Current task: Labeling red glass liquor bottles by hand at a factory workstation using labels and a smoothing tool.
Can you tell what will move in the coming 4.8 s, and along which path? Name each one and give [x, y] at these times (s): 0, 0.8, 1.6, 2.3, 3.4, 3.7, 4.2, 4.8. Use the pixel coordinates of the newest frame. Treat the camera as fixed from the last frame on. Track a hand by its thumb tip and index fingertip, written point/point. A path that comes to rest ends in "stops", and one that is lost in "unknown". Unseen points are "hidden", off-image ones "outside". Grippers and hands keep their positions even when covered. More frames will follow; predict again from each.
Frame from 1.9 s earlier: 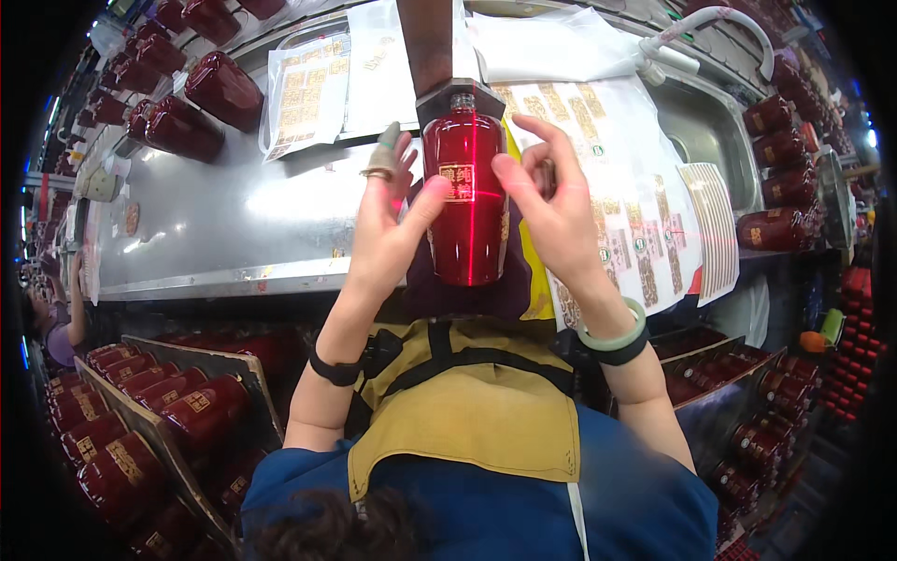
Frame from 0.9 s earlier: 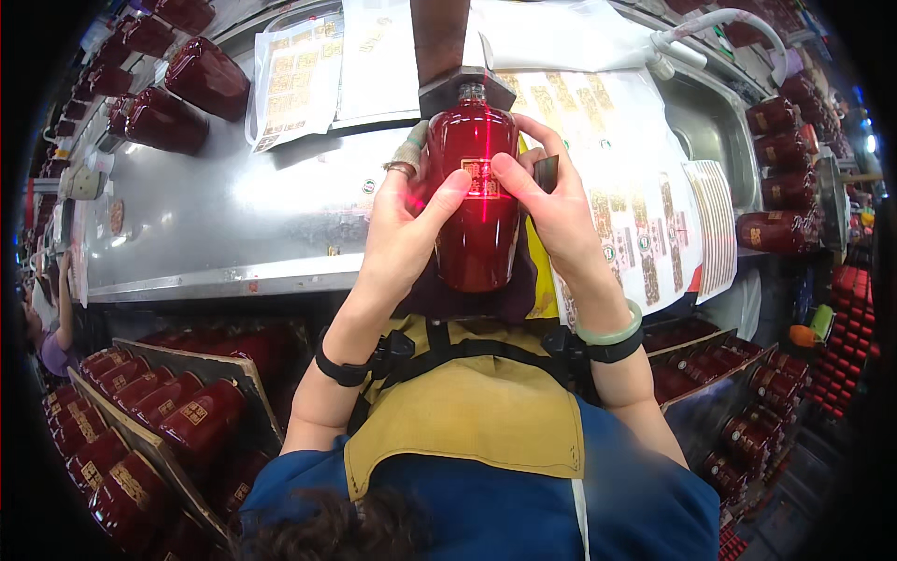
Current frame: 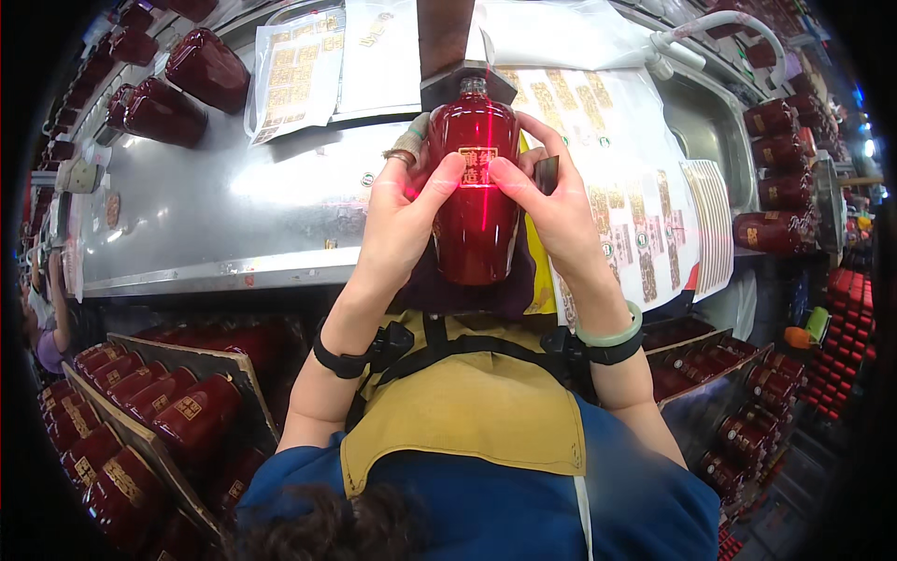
dark smoothing scraper: [545, 174] [549, 178] [547, 183] [512, 238] [543, 204] [532, 181] [532, 177] [513, 235]
left hand: [458, 158]/[440, 119] [457, 151]/[436, 115] [457, 158]/[432, 116] [470, 180]/[432, 119] [454, 165]/[429, 119] [465, 170]/[433, 117] [466, 168]/[434, 117] [474, 178]/[436, 120]
right hand: [490, 167]/[513, 122] [489, 180]/[516, 124] [489, 186]/[512, 124] [509, 223]/[513, 199] [542, 189]/[539, 166] [494, 164]/[512, 155] [489, 165]/[510, 161] [513, 219]/[517, 195]

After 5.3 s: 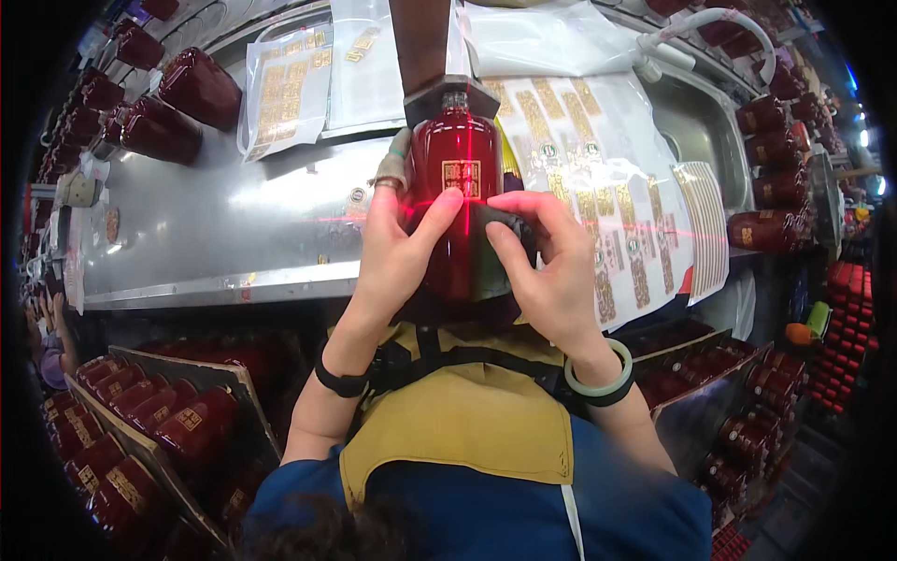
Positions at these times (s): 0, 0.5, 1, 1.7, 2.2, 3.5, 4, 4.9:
red glass bottle: [457, 199] [458, 199] [459, 199] [459, 199] [457, 199] [455, 198] [455, 199] [146, 205]
dark smoothing scraper: [499, 247] [531, 214] [524, 199] [525, 194] [524, 192] [516, 147] [561, 140] [636, 134]
left hand: [455, 189]/[418, 134] [430, 177]/[406, 132] [440, 167]/[415, 126] [445, 177]/[413, 128] [464, 188]/[418, 129] [403, 147]/[406, 117] [346, 173]/[390, 147] [179, 173]/[159, 187]
right hand: [493, 230]/[498, 208] [532, 197]/[525, 176] [475, 197]/[495, 187] [479, 193]/[495, 188] [488, 177]/[498, 183] [511, 198]/[488, 199] [467, 158]/[446, 143] [638, 133]/[652, 112]

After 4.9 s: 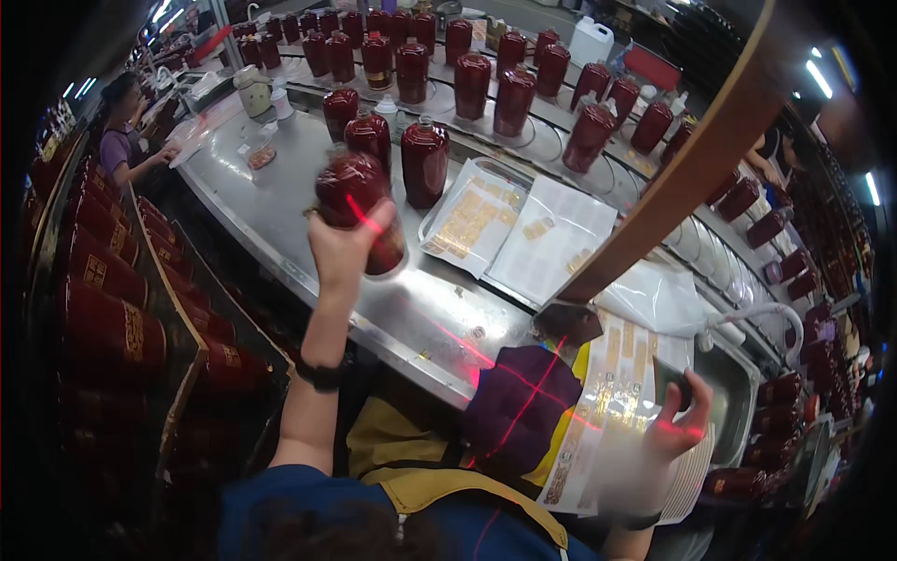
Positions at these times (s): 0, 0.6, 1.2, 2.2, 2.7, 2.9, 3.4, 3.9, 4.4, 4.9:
red glass bottle: [360, 210] [305, 141] [320, 147] stops
red glass bottle: [369, 144] [369, 144] [353, 158] [548, 391] [552, 377] [548, 376] [549, 377] [554, 379] [554, 379] [575, 377]
dark smoothing scraper: [671, 384] [626, 397] [607, 427] [583, 397] [579, 392] [573, 391] [576, 390] [580, 392] [580, 390] [584, 416]
small gold decal label: [538, 227] [538, 227] [538, 227] [538, 227] [538, 227] [533, 238] [521, 265] [518, 282] [527, 282] [595, 382]
left hand: [387, 212]/[356, 197] [320, 132]/[281, 140] [364, 138]/[337, 133] [549, 361]/[551, 356] [528, 324]/[534, 303] [523, 253]/[527, 231] [504, 291]/[499, 283] [506, 282]/[521, 277] [517, 280]/[550, 247] [561, 401]/[597, 396]
right hand: [672, 384]/[687, 374] [631, 403]/[643, 394] [623, 424]/[621, 409] [503, 444]/[583, 382] [511, 425]/[583, 374] [506, 423]/[576, 373] [499, 425]/[579, 379] [510, 424]/[584, 376] [502, 433]/[585, 377] [591, 372]/[567, 374]

